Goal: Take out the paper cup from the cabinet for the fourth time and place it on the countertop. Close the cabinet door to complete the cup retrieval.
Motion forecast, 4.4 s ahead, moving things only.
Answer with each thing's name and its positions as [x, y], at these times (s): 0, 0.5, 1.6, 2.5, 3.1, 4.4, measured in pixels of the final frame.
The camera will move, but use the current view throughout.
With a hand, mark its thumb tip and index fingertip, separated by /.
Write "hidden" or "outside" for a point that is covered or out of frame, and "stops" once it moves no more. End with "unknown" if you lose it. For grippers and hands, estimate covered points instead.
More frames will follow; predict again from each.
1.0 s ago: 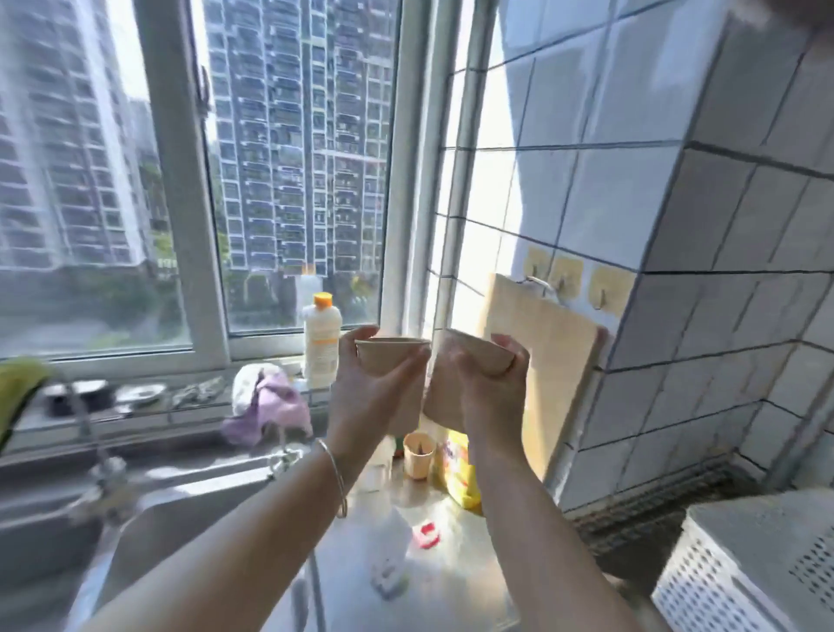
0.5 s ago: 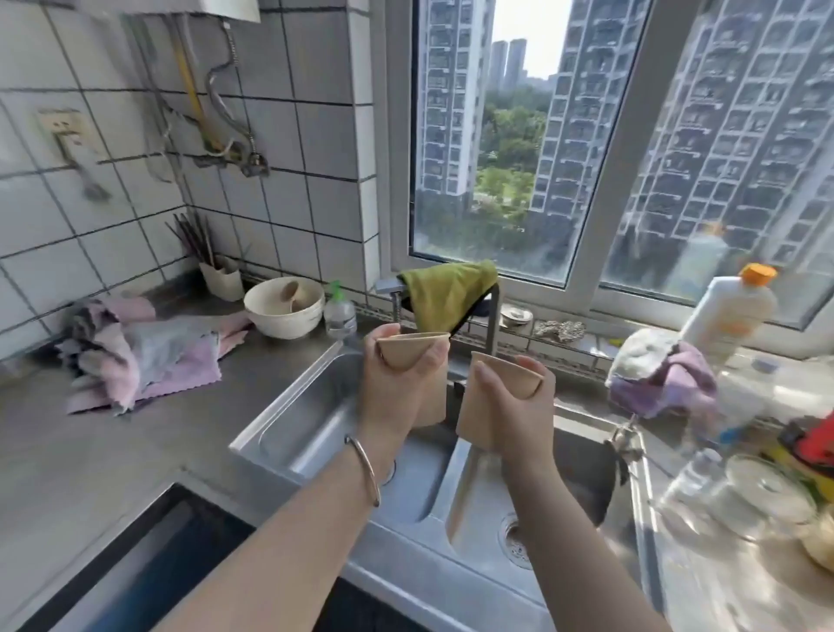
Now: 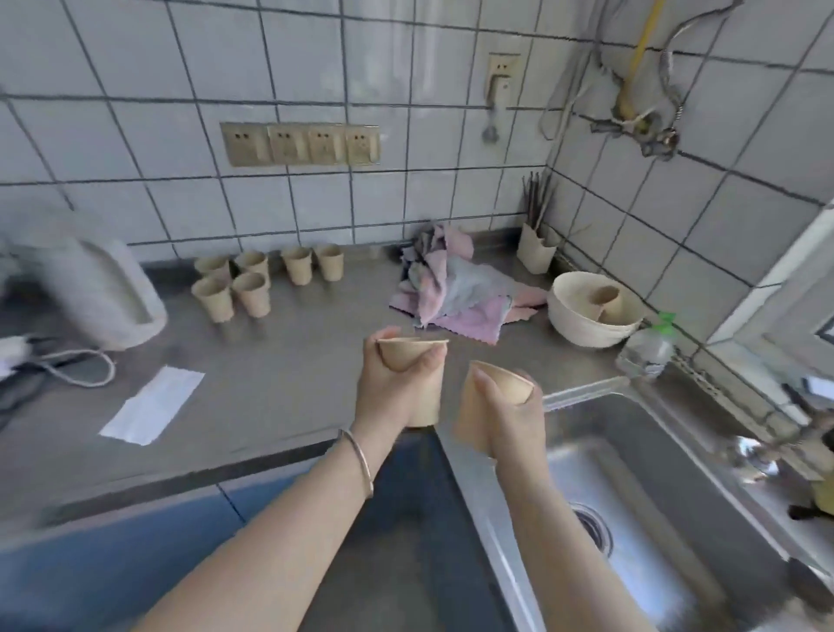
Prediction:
brown paper cup: [414, 378] [285, 302] [299, 281] [299, 286] [299, 286] hidden
brown paper cup: [490, 405] [335, 307] [332, 273] [331, 280] [331, 280] hidden
left hand: [446, 349]/[408, 333] [303, 278]/[277, 269] [316, 281]/[295, 270] [314, 312]/[286, 304] [336, 304]/[330, 297] unknown
right hand: [471, 366]/[503, 368] [313, 274]/[341, 290] [318, 279]/[334, 262] [334, 301]/[352, 292] [359, 309]/[373, 307] unknown

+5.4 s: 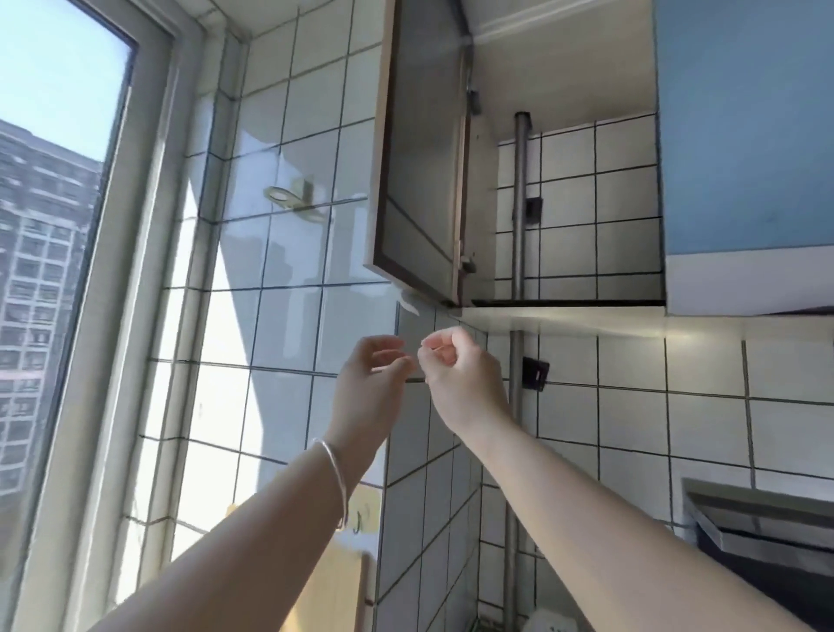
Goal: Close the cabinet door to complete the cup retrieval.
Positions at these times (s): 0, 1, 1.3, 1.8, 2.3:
blue cabinet door with white strip: [424, 150] [423, 198] [491, 210] [553, 214] [564, 229]
left hand: [407, 360]/[409, 340] [439, 297]/[435, 278] [508, 313]/[497, 257] [582, 346]/[600, 298] [595, 354]/[608, 309]
right hand: [423, 342]/[421, 340] [415, 276]/[427, 262] [495, 282]/[510, 259] [633, 321]/[667, 276] [647, 349]/[665, 297]

